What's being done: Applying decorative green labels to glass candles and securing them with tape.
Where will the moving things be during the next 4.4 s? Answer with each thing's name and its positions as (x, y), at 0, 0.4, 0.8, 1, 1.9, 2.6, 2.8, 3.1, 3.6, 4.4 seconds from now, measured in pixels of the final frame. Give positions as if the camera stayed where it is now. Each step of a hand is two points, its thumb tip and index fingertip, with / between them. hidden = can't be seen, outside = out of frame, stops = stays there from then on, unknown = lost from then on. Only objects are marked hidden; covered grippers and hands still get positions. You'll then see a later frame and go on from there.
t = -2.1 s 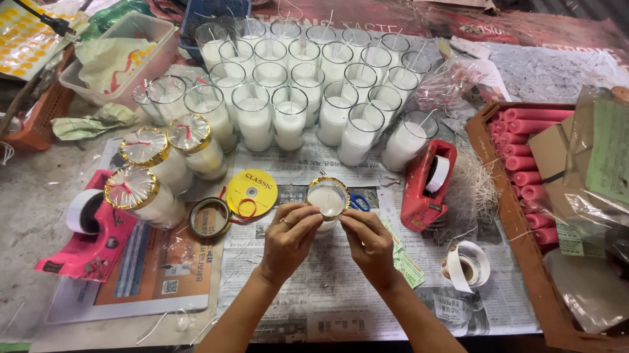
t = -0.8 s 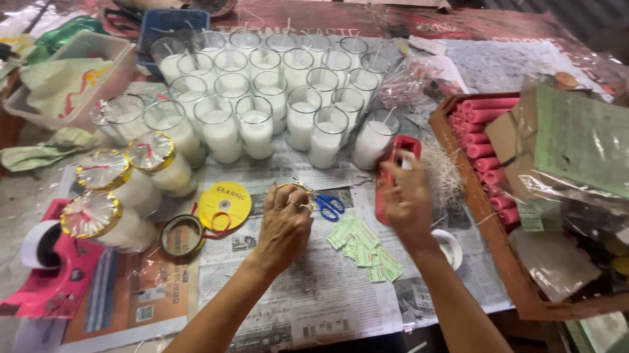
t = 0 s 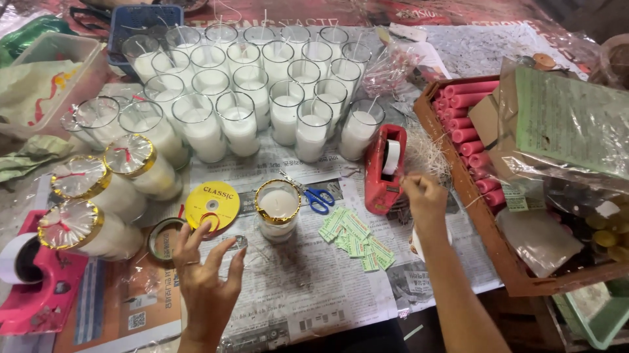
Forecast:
strip of clear tape: (397, 178) (381, 208) (375, 211) (348, 224) (298, 235) (290, 236) (291, 234) (282, 226) (281, 225) (283, 217)
left hand: (242, 251)/(235, 241) (238, 260)/(233, 250) (259, 253)/(243, 226) (287, 238)/(249, 185) (291, 241)/(288, 241) (276, 242)/(276, 245) (269, 243)/(270, 245) (263, 231)/(260, 230) (265, 227)/(261, 226) (266, 220)/(260, 217)
right hand: (401, 181)/(401, 184) (381, 211)/(381, 210) (383, 216)/(379, 214) (359, 231)/(355, 234) (308, 237)/(314, 246) (329, 245)/(304, 228) (311, 233)/(310, 233) (301, 223)/(301, 222) (299, 224)/(300, 223) (303, 213)/(307, 207)

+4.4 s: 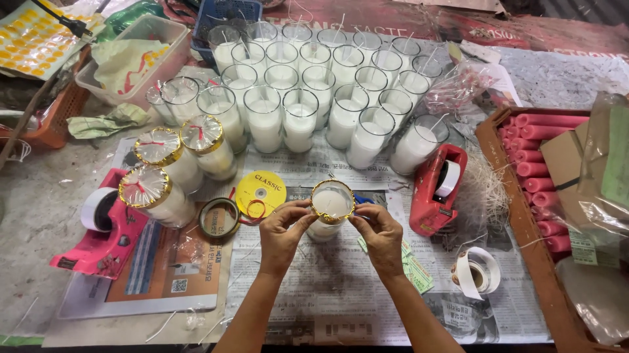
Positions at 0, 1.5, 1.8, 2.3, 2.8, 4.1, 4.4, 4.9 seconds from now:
clear plastic wrapping bag: hidden hidden hidden hidden hidden (488, 175) (395, 213) (324, 254)
left hand: (316, 217)/(310, 213) (328, 219)/(323, 221) (330, 222)/(325, 220) (321, 230)/(328, 183) (345, 232)/(302, 192) (313, 246)/(303, 221) (348, 242)/(350, 223) (283, 251)/(286, 249)
right hand: (352, 217)/(356, 211) (333, 222)/(337, 221) (339, 221)/(346, 222) (335, 227)/(336, 219) (364, 232)/(365, 212) (505, 194)/(498, 188) (414, 224)/(399, 230) (370, 236)/(356, 238)

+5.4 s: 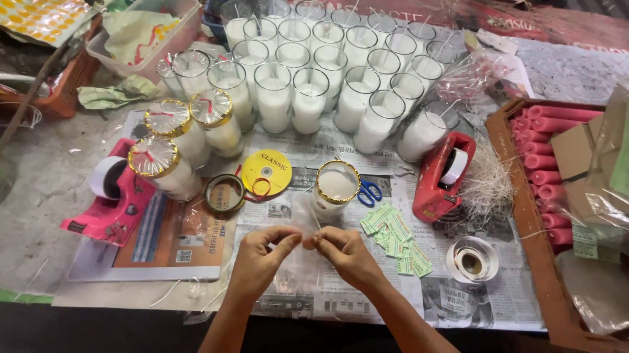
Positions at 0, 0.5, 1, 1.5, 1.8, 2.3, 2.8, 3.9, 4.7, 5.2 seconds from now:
white glass candle with gold rim: (334, 191) (334, 191) (334, 191) (334, 191) (334, 191) (334, 191) (334, 191) (331, 194) (354, 190) (346, 199)
clear plastic wrapping bag: (300, 240) (315, 231) (312, 207) (295, 205) (280, 213) (282, 224) (278, 236) (266, 204) (322, 198) (318, 199)
left hand: (299, 239)/(304, 235) (288, 238)/(282, 243) (304, 222)/(306, 219) (258, 223)/(266, 210) (245, 190)/(257, 181) (288, 249)/(291, 235) (247, 237)/(254, 218) (253, 226)/(252, 191) (337, 216)/(321, 188) (327, 218)/(323, 181)
right hand: (313, 242)/(303, 246) (346, 228)/(348, 231) (314, 208)/(320, 204) (330, 193)/(329, 195) (300, 239)/(297, 239) (299, 226)/(302, 220) (303, 264)/(299, 254) (321, 200)/(330, 159) (374, 194)/(402, 182) (348, 214)/(380, 178)

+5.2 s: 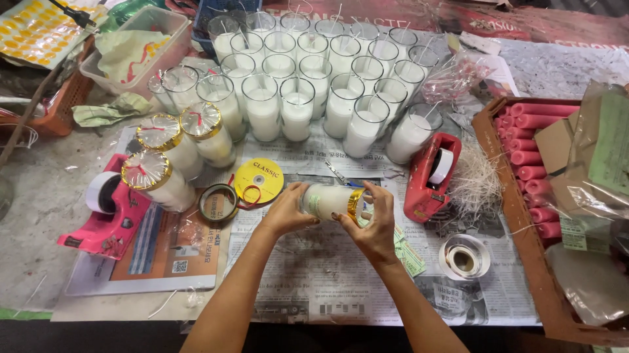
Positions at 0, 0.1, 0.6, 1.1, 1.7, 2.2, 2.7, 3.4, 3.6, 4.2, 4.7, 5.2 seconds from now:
white glass candle with gold rim: (334, 203) (333, 202) (324, 190) (322, 184) (323, 185) (323, 185) (323, 185) (323, 185) (323, 185) (325, 186) (327, 186) (321, 182)
clear plastic wrapping bag: (310, 204) (309, 204) (310, 200) (315, 205) (321, 205) (322, 195) (323, 165) (327, 158) (327, 152) (366, 165) (331, 181) (324, 173)
left hand: (318, 223)/(313, 186) (317, 223)/(313, 186) (308, 214)/(303, 182) (308, 205)/(296, 188) (302, 197)/(296, 184) (300, 193)/(302, 197) (292, 145)/(298, 151) (298, 156)/(318, 129) (291, 155)/(300, 155) (389, 170)/(355, 157) (337, 137)/(324, 149) (325, 112)/(318, 137)
right hand: (337, 218)/(366, 180) (338, 216)/(365, 179) (313, 198)/(338, 161) (329, 159)/(334, 151) (340, 190)/(338, 189) (343, 178)/(343, 176) (358, 148)/(358, 150) (366, 163)/(358, 130) (369, 160)/(348, 148) (401, 174)/(398, 166) (371, 212)/(367, 202) (354, 200)/(349, 199)

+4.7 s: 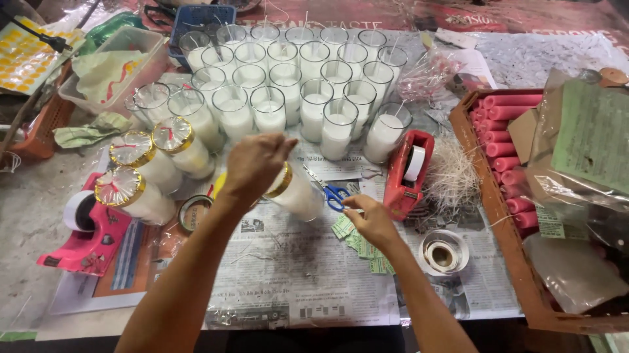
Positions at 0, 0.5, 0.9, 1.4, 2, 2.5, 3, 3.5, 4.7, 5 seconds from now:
white glass candle with gold rim: (291, 190) (285, 186) (286, 211) (291, 221) stops
clear plastic wrapping bag: (294, 184) (287, 177) (274, 207) (277, 217) (288, 214) (286, 213) (280, 216) (283, 215) (291, 215) (289, 215)
left hand: (296, 142)/(286, 154) (271, 119)/(269, 143) (210, 180)/(217, 195) (215, 213)/(221, 217) (248, 248)/(244, 233) (227, 201)/(219, 202) (211, 213)/(201, 208) (272, 218)/(270, 192) (269, 214)/(268, 217) (267, 215)/(268, 221)
right hand: (344, 213)/(341, 203) (326, 202)/(321, 201) (343, 205)/(342, 209) (344, 203)/(344, 208) (351, 196)/(351, 199) (352, 199)/(352, 200) (346, 202)/(349, 205) (347, 203)/(348, 203) (327, 211)/(326, 207) (321, 221)/(323, 197)

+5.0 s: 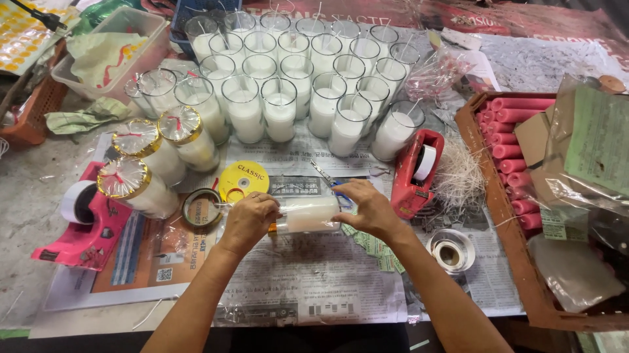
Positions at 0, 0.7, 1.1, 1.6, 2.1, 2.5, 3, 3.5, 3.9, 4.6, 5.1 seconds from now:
strip of clear tape: hidden hidden hidden hidden hidden hidden (425, 189) (421, 191) (402, 212) (329, 186) (320, 193)
left hand: (276, 210)/(277, 217) (278, 212)/(273, 213) (276, 211)/(271, 214) (276, 207)/(271, 207) (275, 211)/(293, 208) (279, 238)/(292, 205) (276, 229)/(287, 199) stops
right hand: (333, 218)/(334, 193) (337, 211)/(340, 210) (337, 210)/(341, 210) (336, 207)/(342, 207) (347, 202)/(349, 203) (360, 197)/(360, 197) (434, 197)/(433, 196) (425, 204)/(423, 204) (405, 213)/(410, 217) (334, 190)/(333, 187) (323, 194)/(328, 185)

